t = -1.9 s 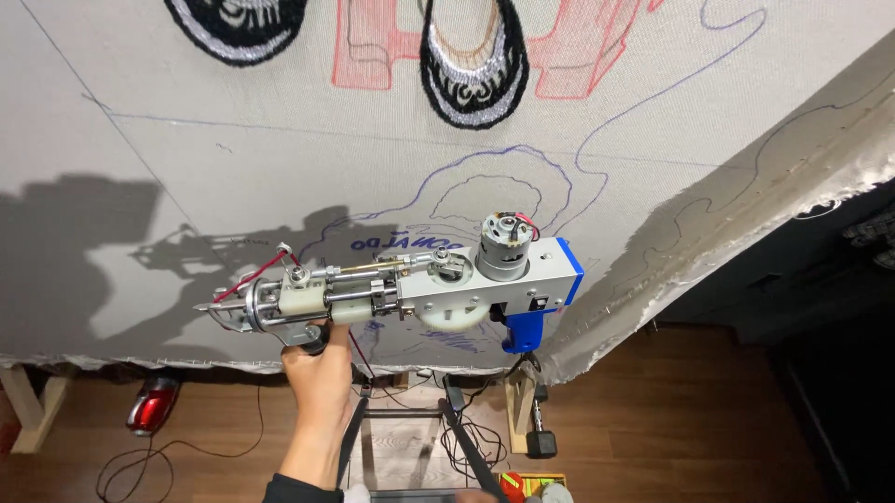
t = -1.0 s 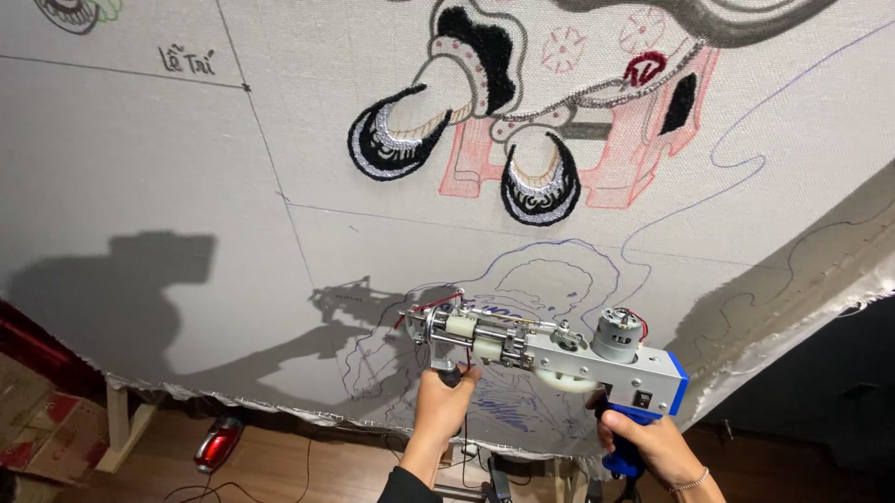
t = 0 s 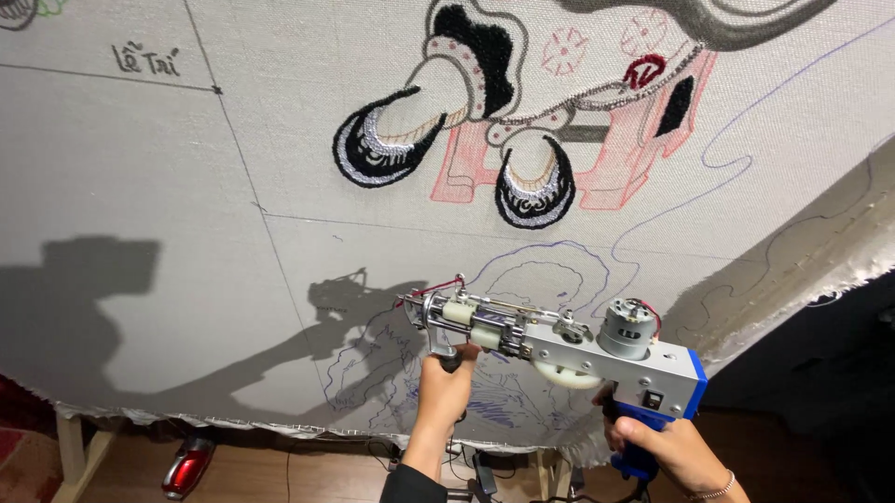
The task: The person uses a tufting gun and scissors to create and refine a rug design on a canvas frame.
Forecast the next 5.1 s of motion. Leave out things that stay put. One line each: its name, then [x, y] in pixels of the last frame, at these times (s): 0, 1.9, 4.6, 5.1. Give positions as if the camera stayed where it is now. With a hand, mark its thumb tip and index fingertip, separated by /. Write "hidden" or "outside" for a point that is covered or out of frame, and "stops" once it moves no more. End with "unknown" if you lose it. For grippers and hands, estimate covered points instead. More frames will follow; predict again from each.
silver and blue tufting gun: [566, 352] [481, 339] [749, 342] [809, 308]
dark red yarn strand: hidden [708, 220] [554, 357] [603, 338]
left hand: [474, 348]/[478, 351] [435, 349]/[428, 357] [609, 278]/[602, 284] [639, 229]/[625, 237]
right hand: [623, 415]/[611, 407] outside/[878, 171] [756, 443]/[761, 423] [804, 421]/[782, 410]

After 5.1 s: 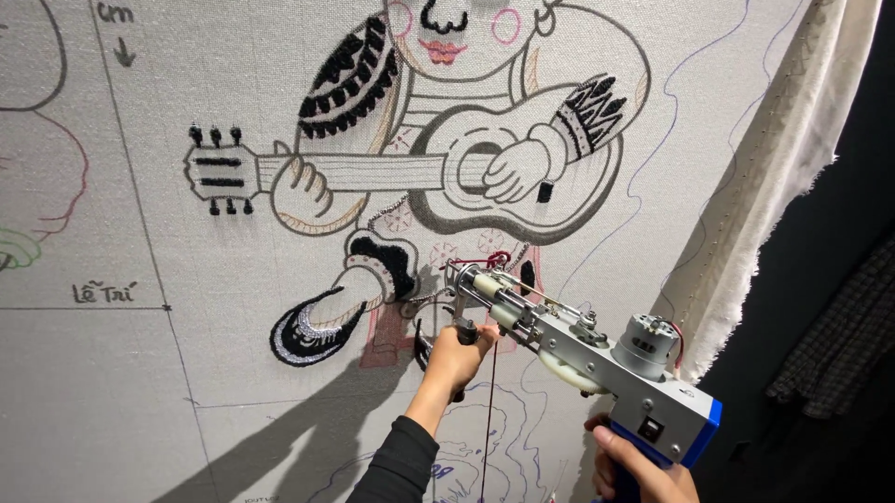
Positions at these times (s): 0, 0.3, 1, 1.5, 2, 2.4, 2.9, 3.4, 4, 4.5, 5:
silver and blue tufting gun: [590, 363] [589, 354] [594, 359] [592, 359] [591, 354] [592, 353] [592, 353] [593, 353] [599, 354] [569, 341] [537, 333]
dark red yarn strand: [491, 412] [487, 407] [491, 414] [489, 410] [488, 410] [484, 414] [486, 410] [487, 407] [489, 407] [478, 406] [462, 397]
left hand: [498, 333]/[493, 339] [499, 325]/[490, 341] [503, 341]/[495, 343] [503, 340]/[495, 347] [504, 341]/[492, 348] [507, 340]/[490, 344] [506, 340]/[488, 347] [507, 341]/[492, 346] [510, 340]/[493, 344] [499, 328]/[482, 334] [478, 316]/[465, 320]
right hand: [599, 430]/[594, 430] [598, 420]/[599, 419] [599, 426]/[597, 425] [596, 422]/[597, 423] [595, 418]/[593, 423] [597, 419]/[596, 419] [598, 416]/[593, 418] [599, 415]/[596, 419] [604, 414]/[598, 419] [573, 403]/[574, 406] [535, 392]/[538, 389]

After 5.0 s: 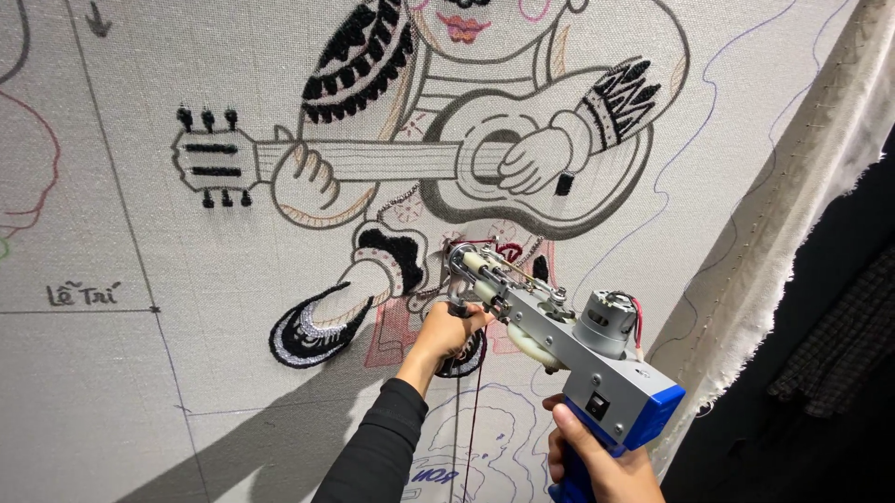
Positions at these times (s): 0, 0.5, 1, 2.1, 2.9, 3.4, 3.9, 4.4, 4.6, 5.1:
silver and blue tufting gun: [557, 340] [552, 336] [559, 340] [554, 342] [591, 360] [635, 378] [622, 372] [622, 369] [619, 367] [567, 349]
dark red yarn strand: [474, 408] [473, 408] [474, 408] [470, 409] [486, 421] [503, 434] [500, 432] [500, 433] [500, 433] [483, 418]
left hand: [490, 317]/[476, 322] [486, 313]/[480, 311] [489, 314]/[483, 309] [490, 312]/[484, 313] [502, 332]/[496, 340] [533, 355]/[516, 358] [530, 356]/[512, 363] [532, 358]/[506, 360] [534, 357]/[507, 360] [503, 321]/[495, 321]
right hand: [560, 409]/[560, 404] [543, 404]/[550, 408] [560, 403]/[547, 406] [542, 411]/[546, 409] [595, 441]/[579, 429] [656, 467]/[625, 446] [645, 462]/[612, 444] [646, 459]/[612, 442] [643, 457]/[609, 441] [580, 437]/[570, 410]

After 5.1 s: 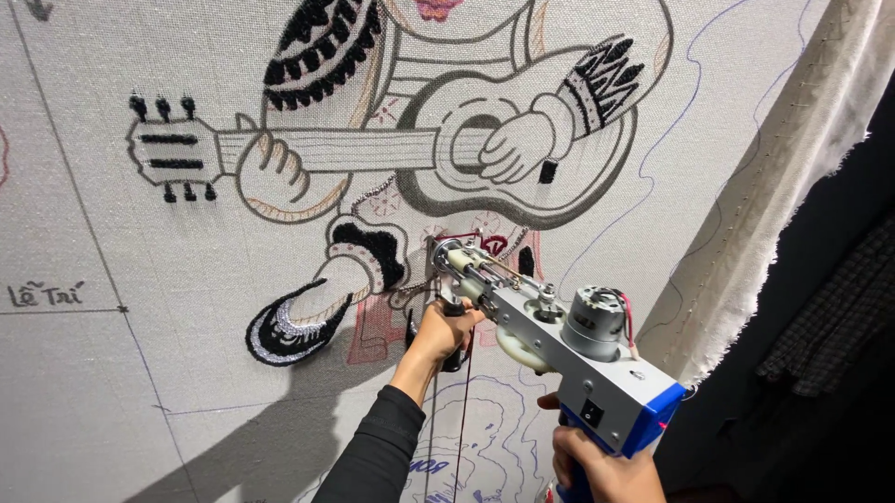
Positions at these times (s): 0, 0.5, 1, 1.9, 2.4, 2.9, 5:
silver and blue tufting gun: [548, 341] [529, 334] [543, 332] [601, 371] [610, 372] [626, 378] [586, 387]
dark red yarn strand: [464, 412] [452, 406] [456, 408] [483, 431] [478, 430] [501, 423] [478, 445]
left hand: [485, 314]/[477, 315] [472, 305]/[464, 302] [478, 303]/[471, 299] [502, 344]/[491, 350] [497, 345]/[485, 336] [429, 244]/[415, 252] [489, 369]/[489, 365]
right hand: [559, 429]/[550, 403] [537, 419]/[536, 397] [547, 418]/[544, 394] [622, 467]/[594, 440] [645, 447]/[607, 435] [697, 447]/[614, 438] [611, 485]/[574, 456]

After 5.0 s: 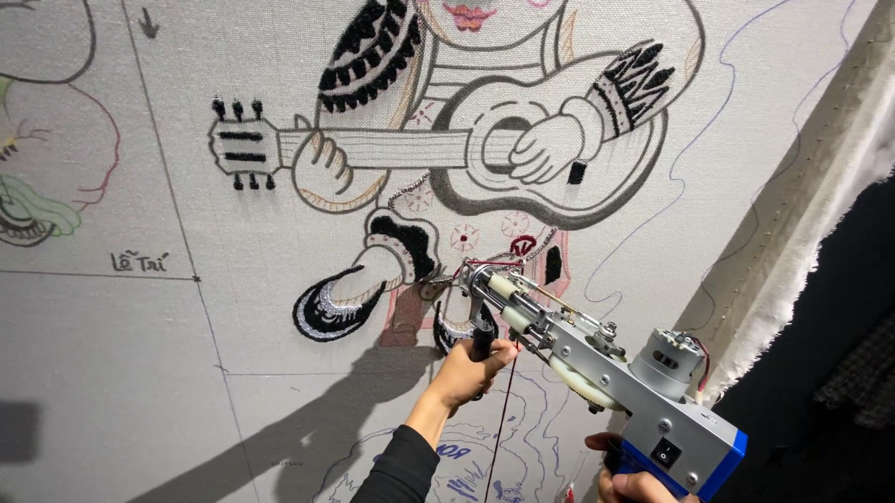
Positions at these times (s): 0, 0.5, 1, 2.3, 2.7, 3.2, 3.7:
silver and blue tufting gun: [608, 380] [609, 381] [610, 376] [541, 340] [542, 342] [557, 345] [624, 387]
dark red yarn strand: [501, 426] [499, 429] [499, 424] [464, 413] [467, 407] [479, 412] [495, 430]
left hand: [514, 354]/[515, 352] [516, 360]/[512, 364] [515, 356]/[508, 361] [497, 316]/[490, 312] [497, 310]/[490, 305] [499, 314]/[495, 310] [521, 348]/[516, 347]

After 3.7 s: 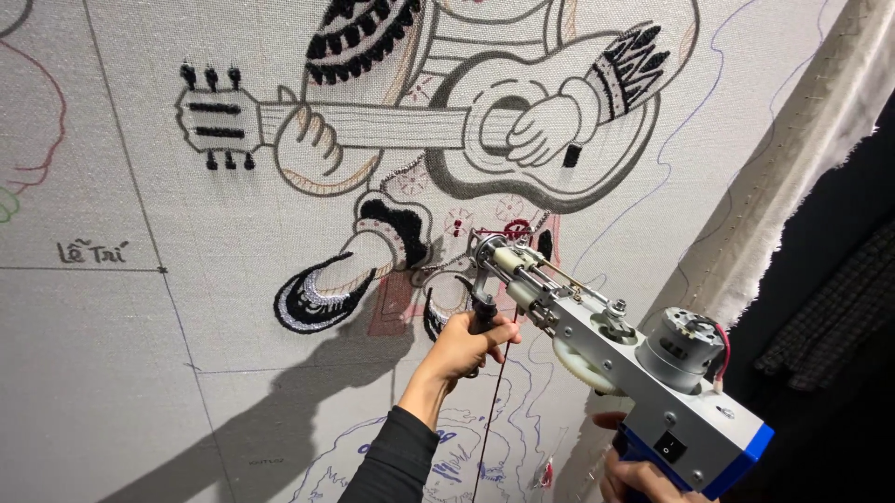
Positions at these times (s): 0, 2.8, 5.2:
silver and blue tufting gun: [615, 363] [584, 355] [603, 388]
dark red yarn strand: [489, 412] [481, 416] [485, 467]
left hand: [514, 330]/[508, 328] [515, 324]/[508, 317] [502, 375]/[510, 386]

